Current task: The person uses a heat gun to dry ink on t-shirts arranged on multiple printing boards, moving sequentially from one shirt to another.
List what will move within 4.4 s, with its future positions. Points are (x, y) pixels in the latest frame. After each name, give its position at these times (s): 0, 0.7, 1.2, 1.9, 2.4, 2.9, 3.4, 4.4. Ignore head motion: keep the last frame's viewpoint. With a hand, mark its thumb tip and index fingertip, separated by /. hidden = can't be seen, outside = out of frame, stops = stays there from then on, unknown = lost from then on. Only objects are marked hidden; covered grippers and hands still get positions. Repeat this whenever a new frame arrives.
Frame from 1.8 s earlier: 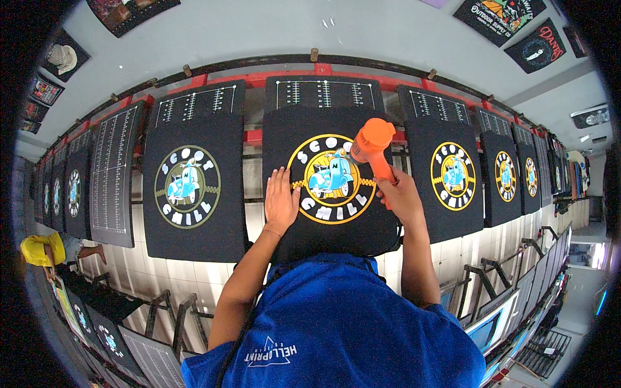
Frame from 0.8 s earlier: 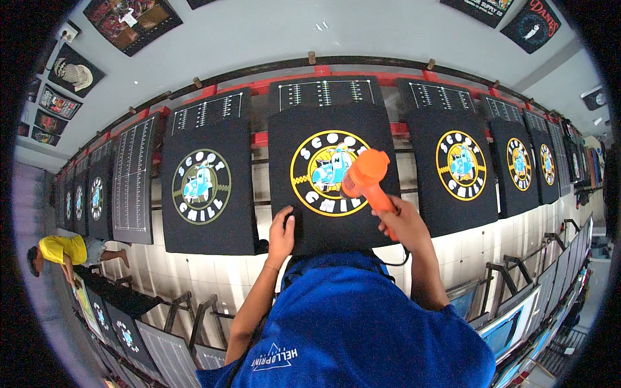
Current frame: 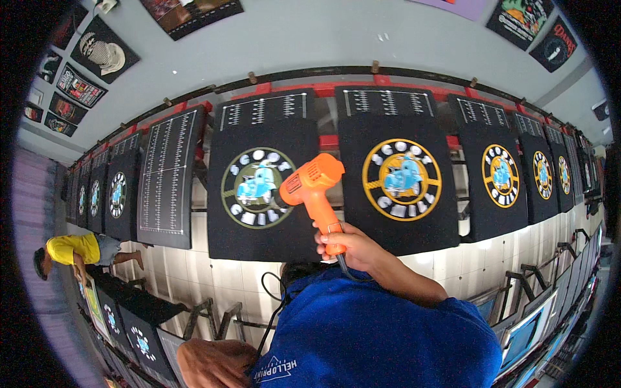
orange corded heat gun: (313, 190) (250, 126) (250, 129) (253, 131) (246, 132) (239, 132) (235, 132) (222, 138)
left hand: outside (107, 276)/(112, 275) (148, 247)/(149, 248) (176, 231)/(181, 227) (221, 214)/(212, 198) (222, 209)/(213, 195) stops
right hand: (322, 239)/(314, 225) (250, 146)/(256, 157) (249, 154)/(254, 162) (253, 156)/(257, 164) (246, 157)/(251, 164) (239, 157)/(246, 163) (235, 159)/(242, 163) (226, 162)/(233, 168)

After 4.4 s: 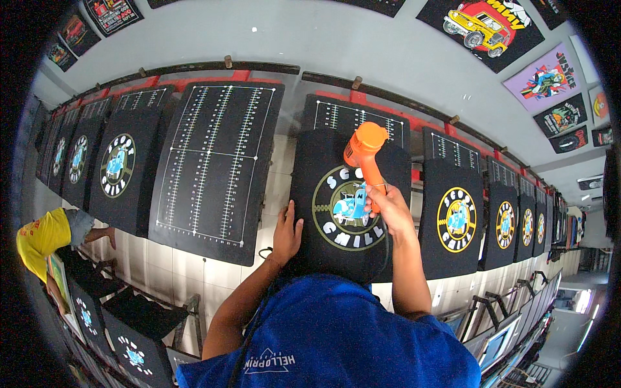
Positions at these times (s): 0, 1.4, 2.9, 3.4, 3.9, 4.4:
orange corded heat gun: (365, 153) (356, 150) (337, 168) (330, 178) (327, 186) (328, 194)
left hand: (301, 221)/(290, 201) (495, 356)/(499, 331) (186, 237)/(187, 250) stops
right hand: (371, 185)/(369, 191) (365, 185)/(366, 191) (350, 204)/(349, 208) (345, 214)/(347, 217) (346, 220)/(345, 222) (345, 232)/(347, 233)

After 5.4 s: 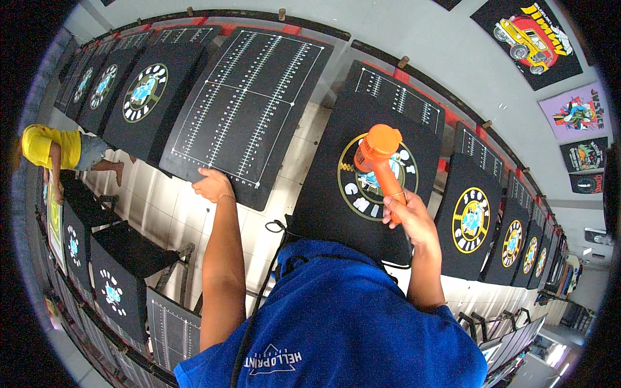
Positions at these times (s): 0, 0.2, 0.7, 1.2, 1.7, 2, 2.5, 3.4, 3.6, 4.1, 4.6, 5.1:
orange corded heat gun: (379, 158) (383, 159) (383, 159) (366, 145) (388, 122) (382, 123) (375, 129) (362, 156) (363, 161) (372, 176) (365, 172) (367, 185)
right hand: (387, 198)/(386, 201) (392, 199)/(390, 201) (391, 199)/(388, 200) (375, 187)/(375, 190) (387, 156)/(384, 161) (385, 157)/(381, 162) (375, 168)/(373, 173) (359, 202)/(356, 207) (357, 207)/(355, 208) (368, 221)/(364, 221) (366, 215)/(364, 218) (368, 228)/(367, 230)

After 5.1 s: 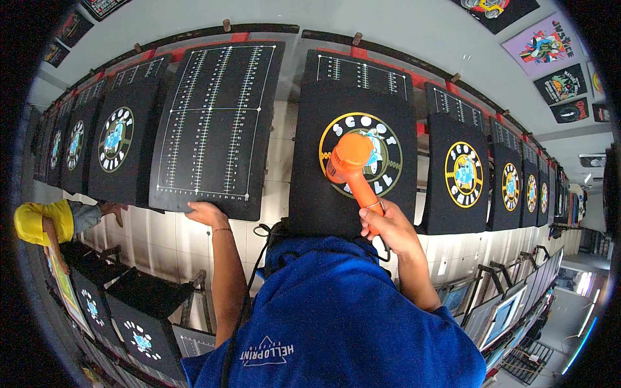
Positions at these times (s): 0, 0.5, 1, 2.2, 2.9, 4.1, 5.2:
orange corded heat gun: (350, 168) (357, 175) (364, 181) (368, 184) (374, 188) (391, 196) (391, 214)
left hand: (189, 204)/(190, 208) (189, 203)/(189, 209) (188, 204)/(188, 210) (188, 201)/(186, 213) (189, 199)/(186, 211) (189, 199)/(189, 211) (277, 154)/(274, 141)
right hand: (362, 210)/(362, 212) (371, 218)/(369, 218) (375, 225)/(372, 223) (381, 226)/(378, 226) (387, 232)/(384, 229) (399, 238)/(396, 236) (379, 249)/(378, 243)

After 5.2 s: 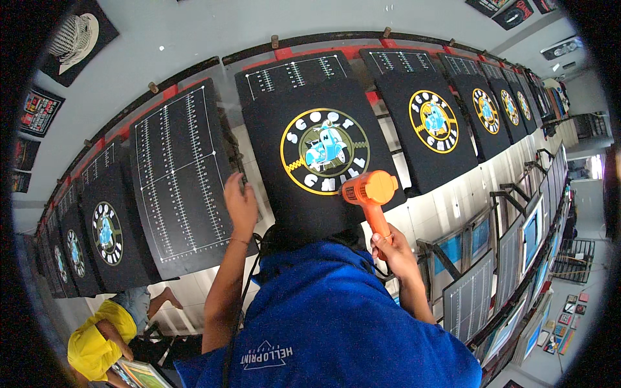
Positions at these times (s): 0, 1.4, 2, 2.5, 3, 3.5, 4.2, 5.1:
orange corded heat gun: (372, 197) (388, 181) (390, 183) (401, 184) (396, 180) (395, 179) (400, 158) (398, 147)
right hand: (373, 235)/(371, 228) (384, 217)/(380, 221) (387, 216)/(382, 221) (390, 213)/(381, 215) (388, 212)/(379, 215) (388, 211)/(382, 216) (401, 189)/(396, 195) (409, 179)/(404, 183)

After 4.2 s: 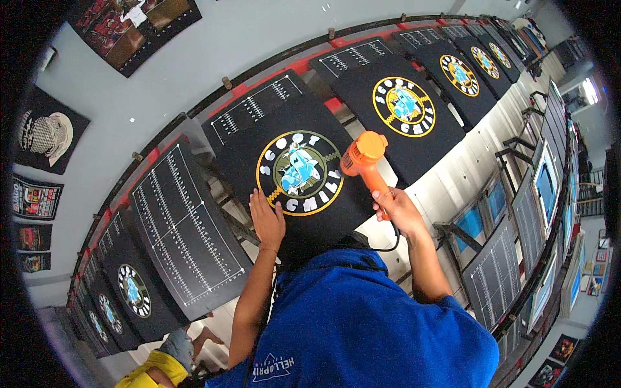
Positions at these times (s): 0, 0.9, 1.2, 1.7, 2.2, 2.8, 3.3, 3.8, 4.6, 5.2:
orange corded heat gun: (366, 161) (361, 151) (361, 147) (359, 140) (360, 140) (355, 135) (354, 130) (351, 126) (345, 121) (340, 116)
right hand: (373, 192)/(373, 199) (379, 180)/(379, 184) (378, 176)/(378, 180) (375, 168)/(376, 174) (376, 170)/(376, 176) (371, 163)/(371, 168) (368, 156)/(369, 163) (365, 154)/(366, 160) (359, 146)/(362, 154) (354, 140)/(356, 147)

